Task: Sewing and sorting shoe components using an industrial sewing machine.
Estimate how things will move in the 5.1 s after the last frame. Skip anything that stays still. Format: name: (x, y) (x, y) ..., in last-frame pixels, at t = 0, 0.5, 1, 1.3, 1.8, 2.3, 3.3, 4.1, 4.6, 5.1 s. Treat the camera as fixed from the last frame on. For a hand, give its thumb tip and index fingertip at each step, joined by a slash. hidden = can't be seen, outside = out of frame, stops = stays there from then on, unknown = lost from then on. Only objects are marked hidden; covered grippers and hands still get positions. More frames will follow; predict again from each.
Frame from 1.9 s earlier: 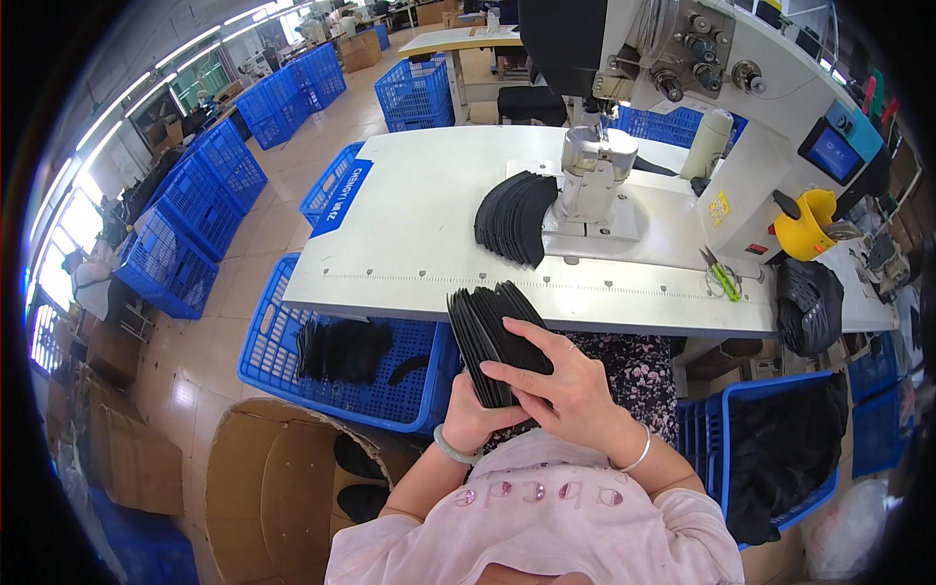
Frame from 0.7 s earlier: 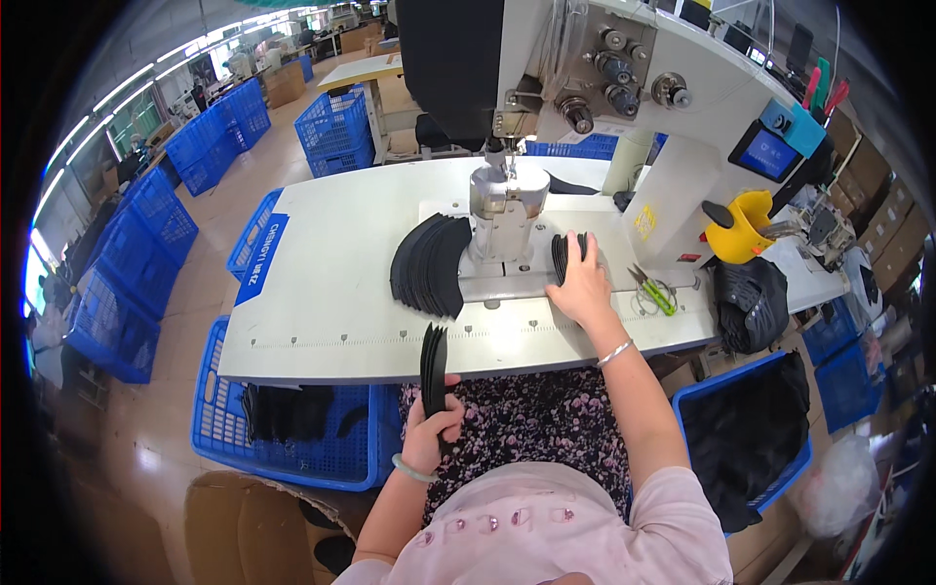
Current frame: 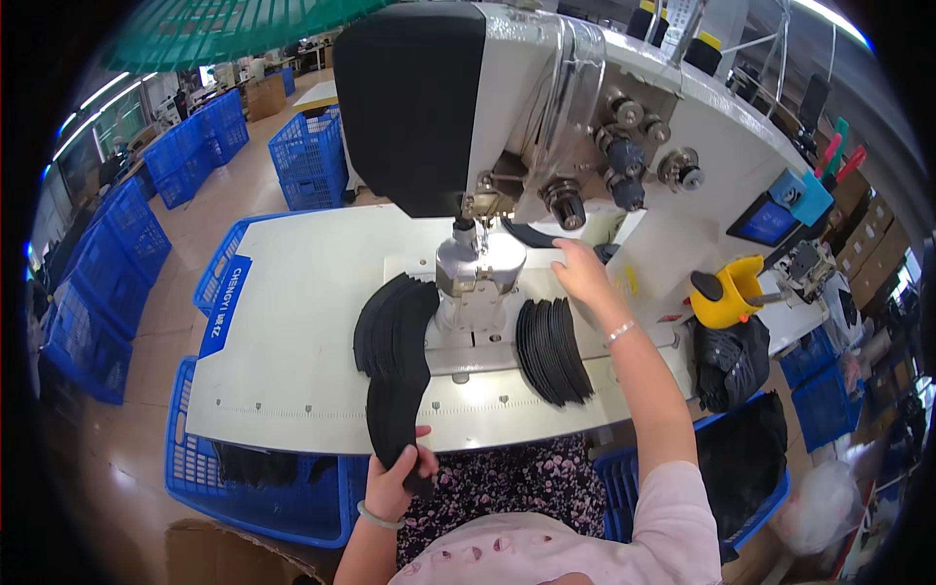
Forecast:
thin bunch of curved black shoe pieces: (395, 414) (227, 492) hidden hidden hidden hidden hidden hidden hidden hidden
small bunch of curved black shoe pieces: (532, 235) (551, 267) (573, 305) (500, 412) hidden hidden (464, 403) (299, 370) hidden hidden
thick stack of curved black shoe pieces: hidden hidden hidden hidden (270, 459) (270, 459) (277, 453) (264, 390) (281, 377) (290, 377)
left hand: (411, 451)/(418, 428) (245, 488)/(250, 490) (317, 466)/(312, 471) (347, 466)/(341, 458) (313, 453)/(308, 449) (304, 460)/(289, 453) (316, 453)/(303, 467) (316, 427)/(260, 389) (294, 409)/(270, 357) (299, 402)/(275, 352)
right hand: (549, 265)/(553, 243) (521, 244)/(529, 243) (590, 343)/(600, 311) (530, 442)/(540, 420) (507, 423)/(494, 402) (509, 418)/(499, 400) (490, 429)/(496, 416) (275, 390)/(283, 370) (329, 393)/(325, 338) (325, 401)/(283, 338)

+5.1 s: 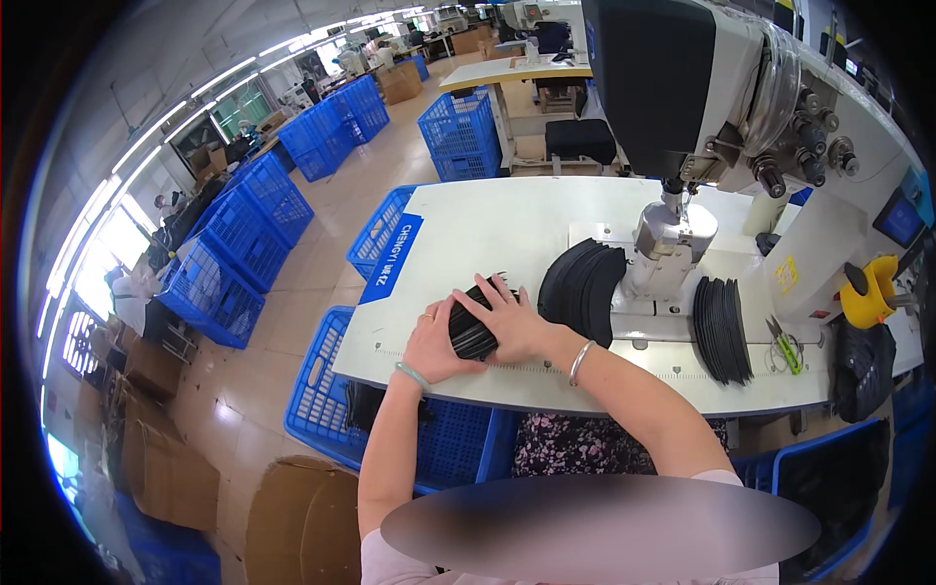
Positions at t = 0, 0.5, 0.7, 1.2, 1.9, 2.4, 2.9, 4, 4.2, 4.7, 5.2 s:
thick stack of curved black shoe pieces: (474, 322) (460, 322) (467, 324) (474, 376) (597, 500) (610, 520) (609, 525) (620, 532) (619, 532) (623, 539) (631, 540)
left hand: (469, 351)/(452, 299) (455, 358)/(434, 291) (469, 362)/(445, 291) (458, 396)/(483, 360) (525, 471)/(598, 451) (531, 481)/(602, 460) (535, 489)/(603, 462) (540, 487)/(610, 465) (540, 487)/(612, 465) (545, 494)/(617, 471) (546, 494)/(620, 473)
right hand: (496, 354)/(463, 287) (484, 351)/(466, 286) (485, 352)/(466, 282) (527, 343)/(501, 304) (618, 450)/(624, 388) (641, 458)/(636, 430) (637, 458)/(643, 435) (649, 451)/(646, 443) (648, 453)/(646, 445) (640, 464)/(653, 449) (645, 467)/(646, 457)

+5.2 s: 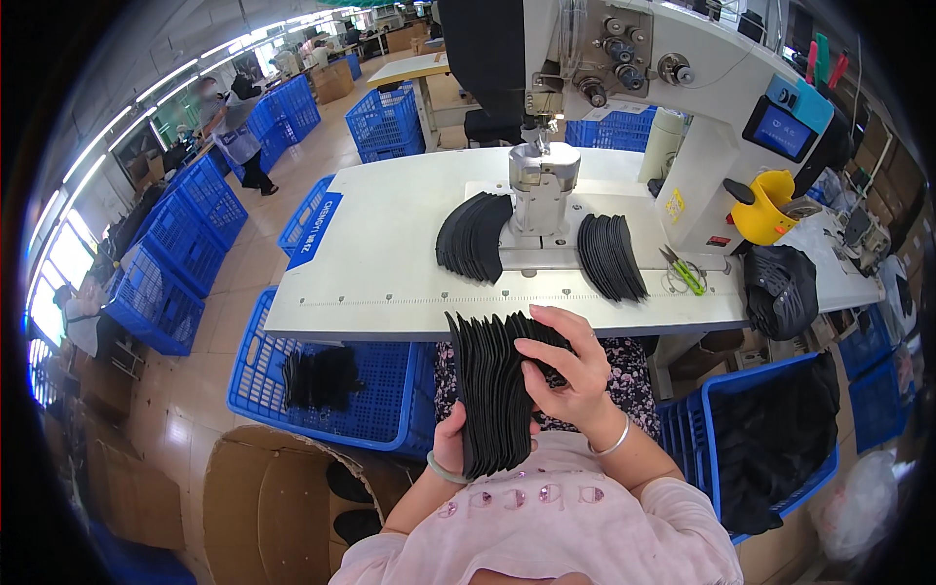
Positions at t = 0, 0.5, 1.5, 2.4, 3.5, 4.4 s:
thick stack of curved black shoe pieces: (494, 390) (503, 396) (507, 395) (509, 392) (437, 347) (320, 382)
left hand: (445, 403)/(518, 386) (468, 416)/(527, 388) (471, 411)/(529, 389) (488, 410)/(514, 381) (418, 377)/(439, 361) (306, 383)/(315, 408)
right hand: (529, 362)/(522, 344) (526, 356)/(545, 352) (525, 365)/(535, 345) (504, 376)/(528, 347) (428, 300)/(436, 288) (701, 286)/(701, 279)

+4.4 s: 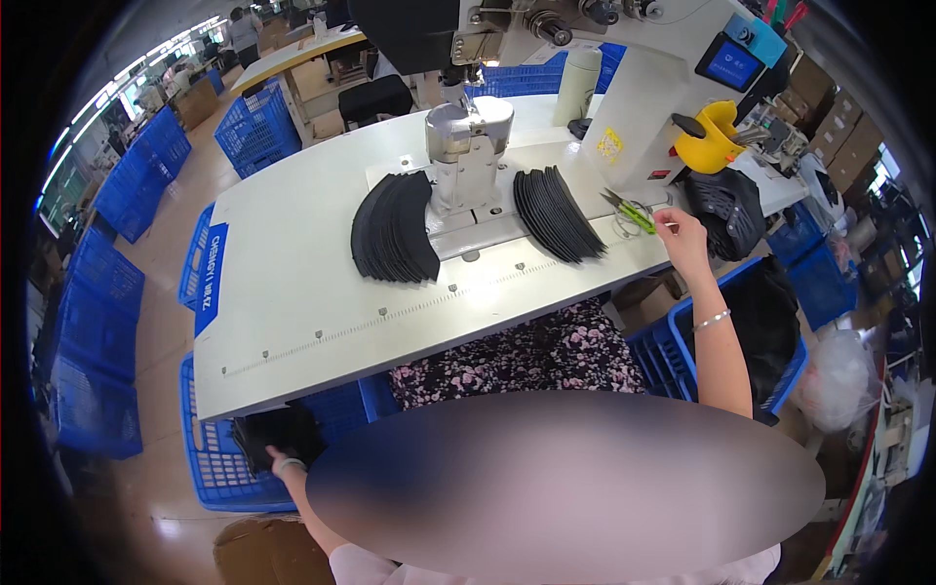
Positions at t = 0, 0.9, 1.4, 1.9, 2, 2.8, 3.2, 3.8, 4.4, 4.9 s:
stack of curved black shoe pieces: (556, 215) (556, 215) (556, 215) (556, 215) (556, 215) (556, 215) (571, 205) (569, 224) (513, 214) (367, 178)
thick stack of curved black shoe pieces: (275, 433) (465, 305) (465, 301) (326, 167) (326, 160) (350, 151) (350, 151) (350, 151) (350, 151) hidden
pale rubber band: hidden hidden hidden hidden hidden (626, 230) (581, 218) (579, 225) (493, 248) hidden
left hand: (262, 440)/(281, 460) (426, 331)/(466, 303) (460, 335)/(430, 280) (321, 170)/(322, 177) (322, 154)/(323, 160) (503, 252)/(473, 238) (577, 232)/(525, 184) (545, 223)/(568, 219) (516, 267)/(470, 215) (374, 159)/(363, 136)
right hand: (653, 225)/(651, 218) (532, 244)/(528, 245) (586, 235)/(528, 238) (603, 235)/(602, 220) (619, 247)/(620, 237) (626, 224)/(633, 220) (583, 246)/(576, 235) (583, 208)/(573, 206) (574, 322)/(533, 288) (555, 279)/(545, 272)

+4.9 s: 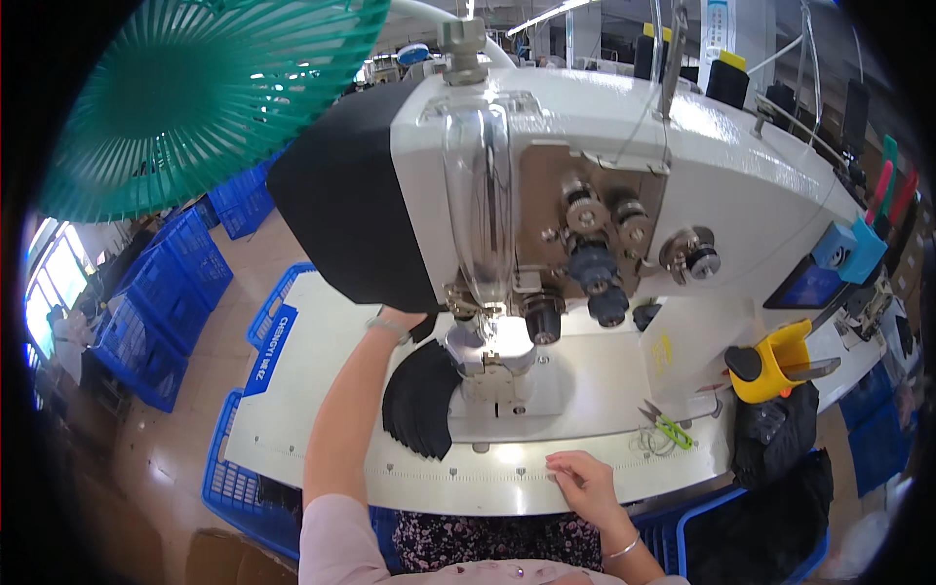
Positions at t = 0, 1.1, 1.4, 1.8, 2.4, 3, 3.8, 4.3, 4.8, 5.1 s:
black mesh shoe upper: hidden hidden (783, 430) (781, 432) (601, 484) (540, 410) (529, 401) (528, 402) (530, 395) (529, 391)
single curved black shoe piece: hidden hidden hidden hidden (436, 391) (423, 411) (462, 386) stops
left hand: (436, 307)/(432, 277) (447, 391)/(431, 351) (449, 391)/(436, 356) (451, 388)/(443, 352) (443, 376)/(436, 337) (431, 380)/(442, 357) (475, 398)/(483, 367) (480, 385)/(485, 361) stops
right hand: (564, 473)/(556, 466) (746, 452)/(758, 439) (772, 463)/(788, 446) (792, 445)/(793, 451) (667, 486)/(656, 467) (557, 406)/(526, 384) (544, 401)/(518, 372) (548, 398)/(520, 369) (556, 395)/(523, 371) (557, 388)/(523, 366)

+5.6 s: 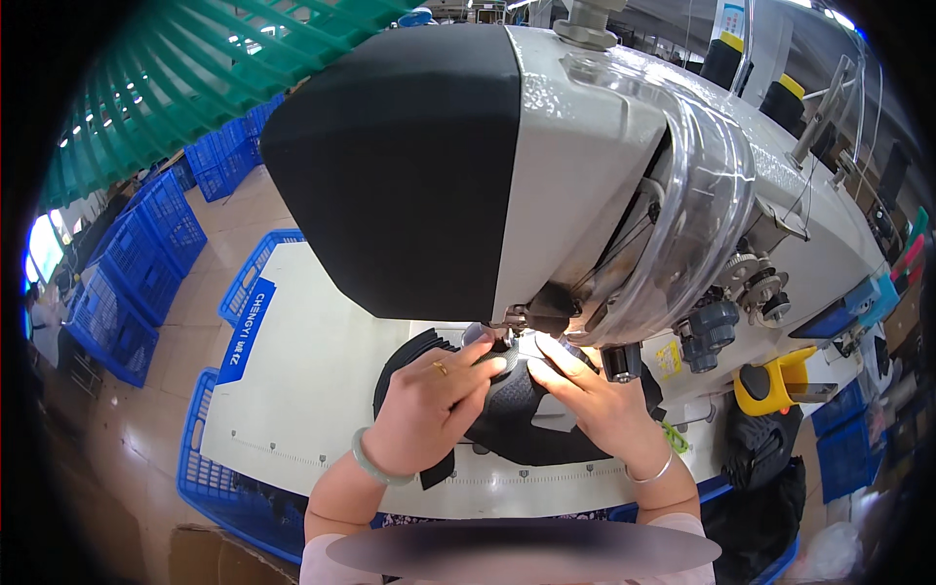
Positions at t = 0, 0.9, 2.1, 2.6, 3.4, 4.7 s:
black mesh shoe upper: (538, 405) (545, 387) (544, 395) (546, 392) (553, 369) (553, 362)
single curved black shoe piece: (456, 409) (465, 398) (464, 404) (474, 412) (519, 416) (533, 407)
left hand: (476, 388)/(495, 365) (479, 386)/(498, 354) (481, 389)/(498, 358) (464, 400)/(497, 358) (467, 407)/(505, 373) (484, 404)/(505, 373)
right hand: (561, 396)/(532, 373) (565, 380)/(533, 358) (536, 414)/(533, 354) (554, 397)/(540, 352) (570, 378)/(550, 333) (545, 411)/(537, 390)

